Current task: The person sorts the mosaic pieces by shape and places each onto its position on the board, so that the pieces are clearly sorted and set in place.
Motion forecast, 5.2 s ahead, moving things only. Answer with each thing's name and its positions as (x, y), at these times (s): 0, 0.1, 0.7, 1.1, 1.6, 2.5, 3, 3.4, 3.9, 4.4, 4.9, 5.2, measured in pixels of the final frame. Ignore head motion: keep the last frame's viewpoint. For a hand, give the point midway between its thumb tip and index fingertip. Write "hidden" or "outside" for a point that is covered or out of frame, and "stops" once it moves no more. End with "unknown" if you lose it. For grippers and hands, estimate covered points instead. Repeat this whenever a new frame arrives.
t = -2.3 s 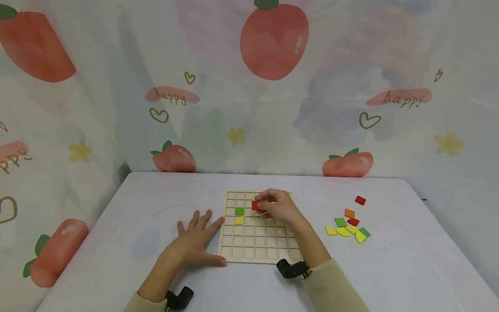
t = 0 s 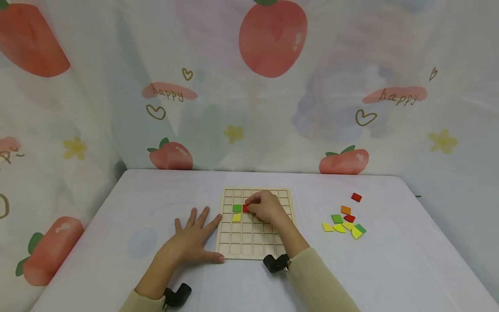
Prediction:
yellow quarter-circle tile: (327, 228) (327, 228) (327, 228) (327, 228) (327, 228) (327, 228) (327, 228) (327, 228) (324, 227) (321, 225) (317, 224) (313, 220)
right hand: (256, 205) (256, 205) (261, 204) (269, 205) (290, 204) (323, 197) (326, 209) (328, 218) (328, 225) (327, 225) (323, 218) (319, 215)

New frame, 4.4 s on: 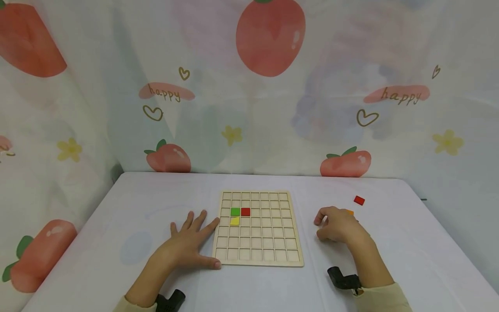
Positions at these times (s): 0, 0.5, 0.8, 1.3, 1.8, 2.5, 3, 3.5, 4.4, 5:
yellow quarter-circle tile: (322, 229) (318, 228) (314, 223) (304, 217) (291, 211) (271, 207) (261, 211) (251, 218) (248, 220) (246, 221)
right hand: (328, 229) (325, 222) (320, 219) (310, 210) (298, 203) (278, 201) (269, 206) (259, 213) stops

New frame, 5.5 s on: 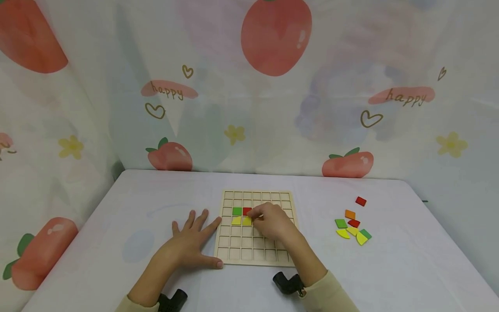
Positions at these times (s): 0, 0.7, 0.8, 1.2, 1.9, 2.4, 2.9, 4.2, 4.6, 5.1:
right hand: (260, 218) (260, 219) (260, 218) (258, 220) (262, 218) (282, 203) (306, 197) (340, 187) (347, 187) (358, 188)

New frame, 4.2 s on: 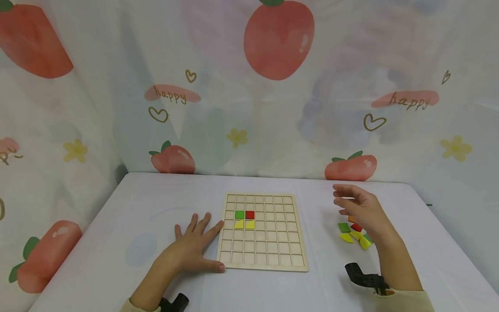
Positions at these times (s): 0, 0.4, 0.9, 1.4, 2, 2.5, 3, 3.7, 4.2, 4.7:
right hand: (342, 191) (350, 191) (361, 191) (366, 194) (361, 206) (358, 210) (357, 216) (357, 216) (357, 215) (351, 211)

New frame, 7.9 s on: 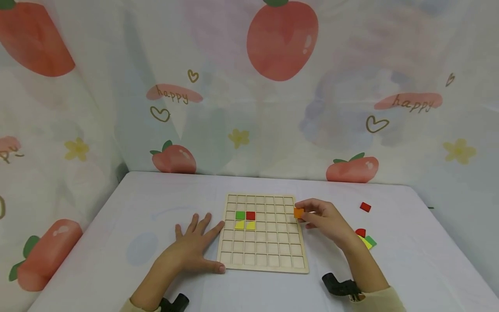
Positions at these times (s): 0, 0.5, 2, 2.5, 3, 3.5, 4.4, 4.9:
orange square tile: (299, 213) (285, 207) (261, 210) (260, 212) (259, 215) stops
right hand: (307, 209) (292, 204) (268, 208) (268, 210) (267, 212) (267, 212) (269, 211) (277, 210)

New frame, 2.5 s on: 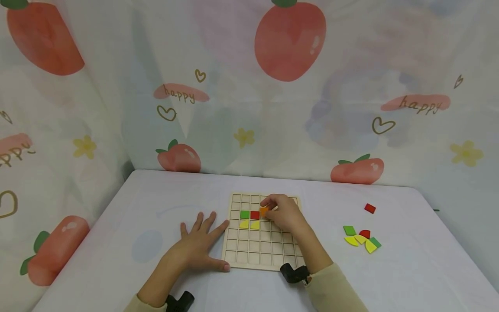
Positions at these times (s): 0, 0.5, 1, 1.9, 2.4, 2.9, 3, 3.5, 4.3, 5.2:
right hand: (272, 209) (271, 212) (271, 212) (273, 211) (281, 210) (293, 213) (297, 213) (313, 216) (336, 219) (362, 226)

